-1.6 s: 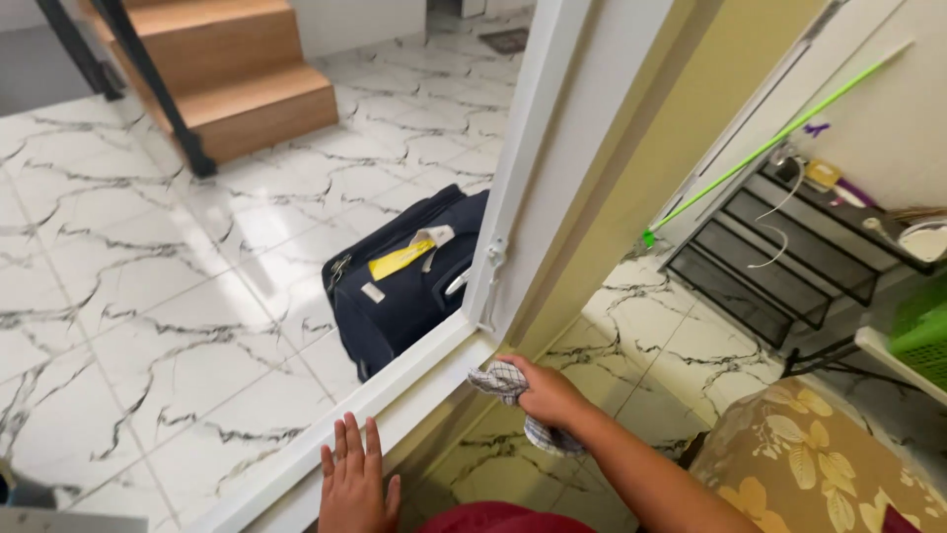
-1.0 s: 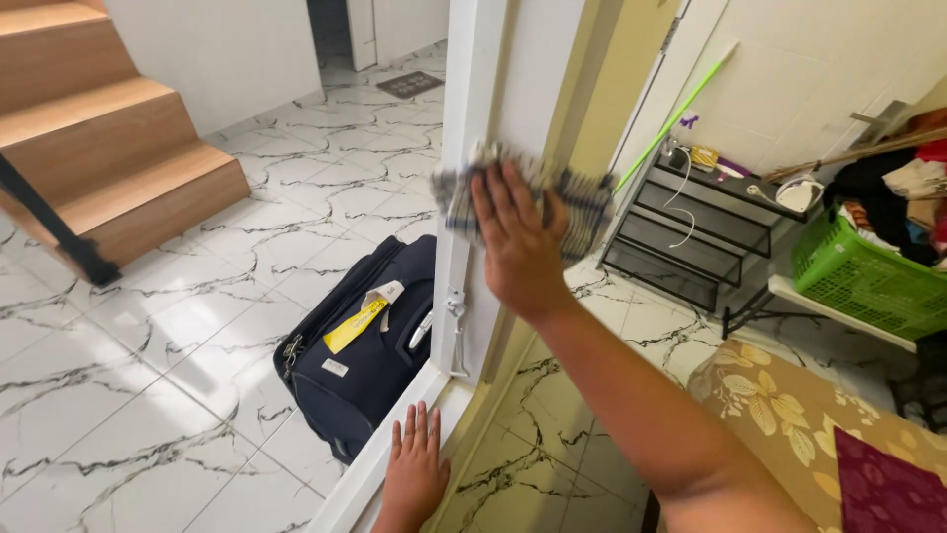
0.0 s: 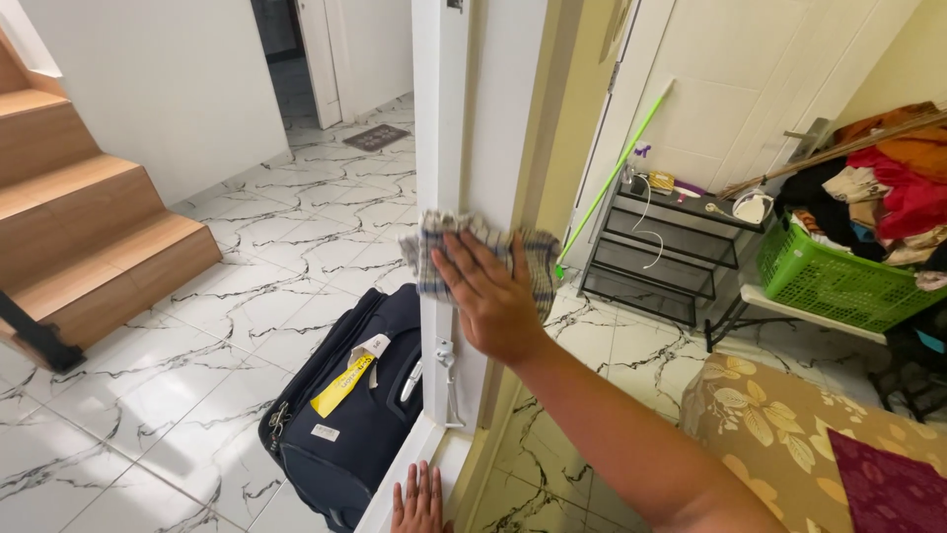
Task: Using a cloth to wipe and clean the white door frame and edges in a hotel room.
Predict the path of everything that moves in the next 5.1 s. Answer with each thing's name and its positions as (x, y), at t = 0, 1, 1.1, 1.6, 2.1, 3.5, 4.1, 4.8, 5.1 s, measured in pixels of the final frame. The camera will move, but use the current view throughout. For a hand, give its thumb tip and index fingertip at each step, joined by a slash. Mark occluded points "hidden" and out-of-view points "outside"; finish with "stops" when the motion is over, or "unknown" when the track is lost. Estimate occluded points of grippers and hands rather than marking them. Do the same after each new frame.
checkered cleaning cloth: (476, 258) (484, 185) (482, 242) (479, 384) (497, 333) (504, 422) (535, 305) (512, 432) (499, 445)
left hand: (451, 514)/(434, 468) (437, 516)/(429, 468) (438, 523)/(426, 470) (443, 525)/(432, 471) (441, 531)/(430, 478) (456, 419)/(439, 396) (462, 409)/(452, 406) stops
right hand: (463, 286)/(435, 255) (486, 219)/(456, 187) (481, 272)/(455, 244) (501, 391)/(471, 375) (491, 359)/(463, 333) (498, 446)/(469, 423) (549, 347)/(524, 324) (504, 452)/(475, 435) (523, 457)/(492, 439)

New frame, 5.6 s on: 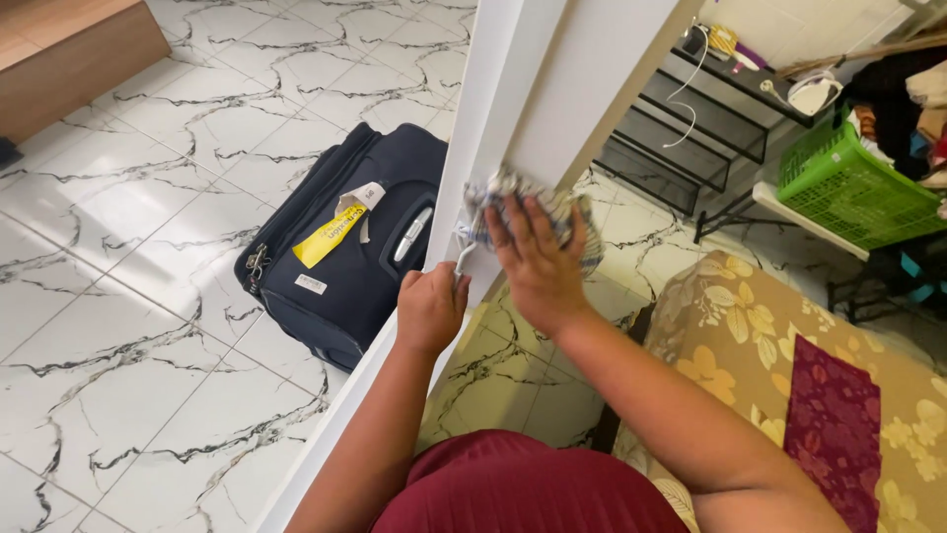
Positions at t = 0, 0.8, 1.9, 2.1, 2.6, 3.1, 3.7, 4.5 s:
checkered cleaning cloth: (530, 219) (562, 230) (450, 408) (463, 402) (452, 364) (454, 388) outside hidden
left hand: (467, 280)/(455, 269) (471, 274)/(414, 235) (466, 274)/(415, 229) (467, 275)/(415, 227) (487, 283)/(400, 228) (354, 408)/(268, 376) outside unknown
right hand: (511, 246)/(494, 209) (544, 272)/(522, 250) (463, 402)/(416, 385) (488, 392)/(447, 385) (463, 394)/(430, 365) (469, 392)/(431, 376) outside unknown

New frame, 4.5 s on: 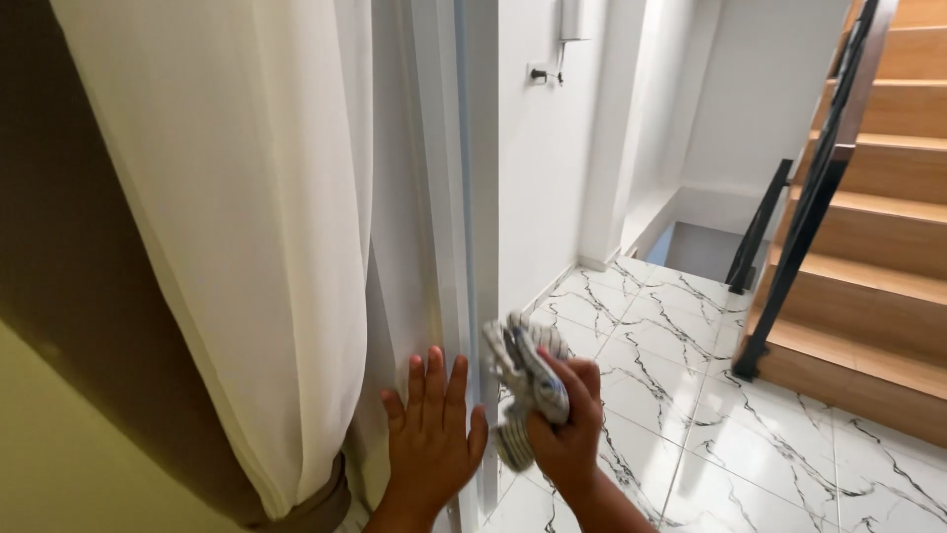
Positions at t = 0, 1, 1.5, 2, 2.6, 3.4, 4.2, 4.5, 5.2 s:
checkered cleaning cloth: (525, 382) (499, 463) (478, 258) (496, 466) (472, 284) (491, 361) (515, 515) (487, 372) outside
left hand: (480, 410)/(458, 359) (469, 410)/(450, 360) (466, 438)/(451, 391) (462, 443)/(450, 398) (462, 451)/(458, 407) (458, 451)/(454, 409) (465, 458)/(462, 412) stops
right hand: (542, 415)/(541, 353) (516, 464)/(491, 437) (484, 302)/(462, 242) (501, 485)/(482, 456) (479, 334)/(465, 277) (509, 372)/(488, 335) (527, 514)/(502, 499) (511, 399)/(488, 365) (545, 531)/(519, 518)

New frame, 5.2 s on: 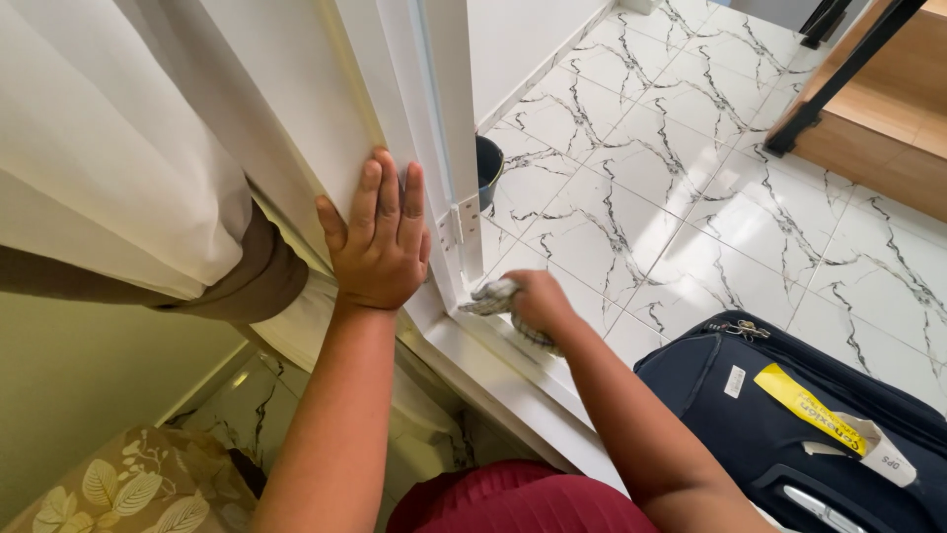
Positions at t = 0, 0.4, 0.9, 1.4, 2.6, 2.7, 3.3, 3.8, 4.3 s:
checkered cleaning cloth: (503, 303) (446, 94) (482, 302) outside outside outside (485, 256) outside (476, 271)
right hand: (517, 294)/(493, 280) (464, 144)/(420, 86) (511, 316)/(476, 289) outside outside (436, 0)/outside (507, 253)/(482, 238) (469, 28)/outside (493, 278)/(470, 255)

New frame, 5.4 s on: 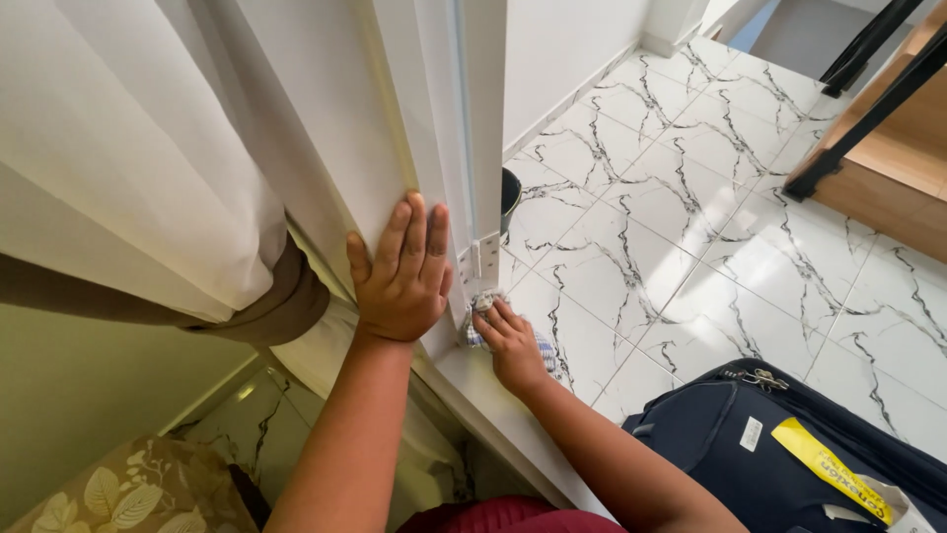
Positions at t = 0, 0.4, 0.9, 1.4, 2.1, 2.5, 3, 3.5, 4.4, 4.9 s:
checkered cleaning cloth: (500, 324) (540, 250) (487, 177) (498, 294) (491, 170) (496, 276) (569, 162) (499, 195) (544, 229) (496, 252)
left hand: (434, 253)/(437, 202) (432, 254)/(434, 204) (437, 258)/(438, 208) (439, 251)/(438, 198) (446, 257)/(444, 210) (450, 256)/(448, 206) (446, 257)/(450, 208) (444, 254)/(446, 209) (437, 256)/(447, 208) (453, 258)/(452, 236)
right hand: (501, 338)/(478, 312) (557, 249)/(533, 217) (481, 207)/(460, 163) (515, 298)/(497, 280) (488, 204)/(461, 152) (492, 311)/(475, 280) (585, 177)/(594, 134) (503, 214)/(466, 184) (574, 244)/(551, 194) (505, 281)/(480, 243)

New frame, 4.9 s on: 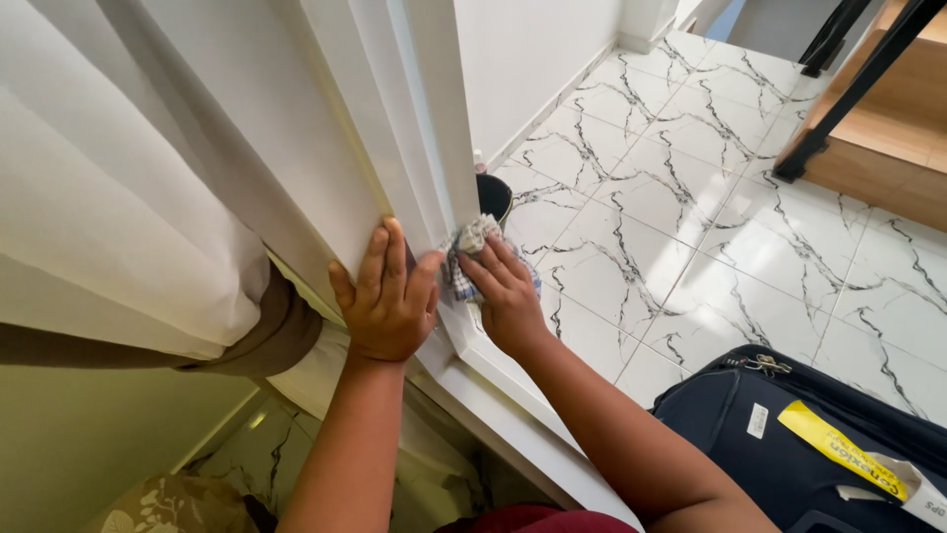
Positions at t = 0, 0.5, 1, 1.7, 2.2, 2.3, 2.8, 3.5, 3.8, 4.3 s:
checkered cleaning cloth: (479, 259) (484, 236) (458, 187) (481, 270) (476, 291) (484, 315) (509, 225) (469, 272) (469, 217) (462, 216)
left hand: (433, 270)/(432, 248) (418, 267)/(420, 262) (415, 270)/(419, 265) (407, 270)/(412, 260) (407, 269)/(414, 265) (405, 268)/(414, 264) (407, 269)/(414, 263) (418, 280)/(417, 266) stops
right hand: (491, 286)/(463, 252) (511, 242)/(490, 217) (461, 219)/(433, 180) (519, 269)/(490, 249) (480, 308)/(456, 296) (493, 329)/(466, 319) (541, 222)/(523, 197) (476, 301)/(450, 259) (513, 223)/(486, 184) (464, 245)/(435, 211)

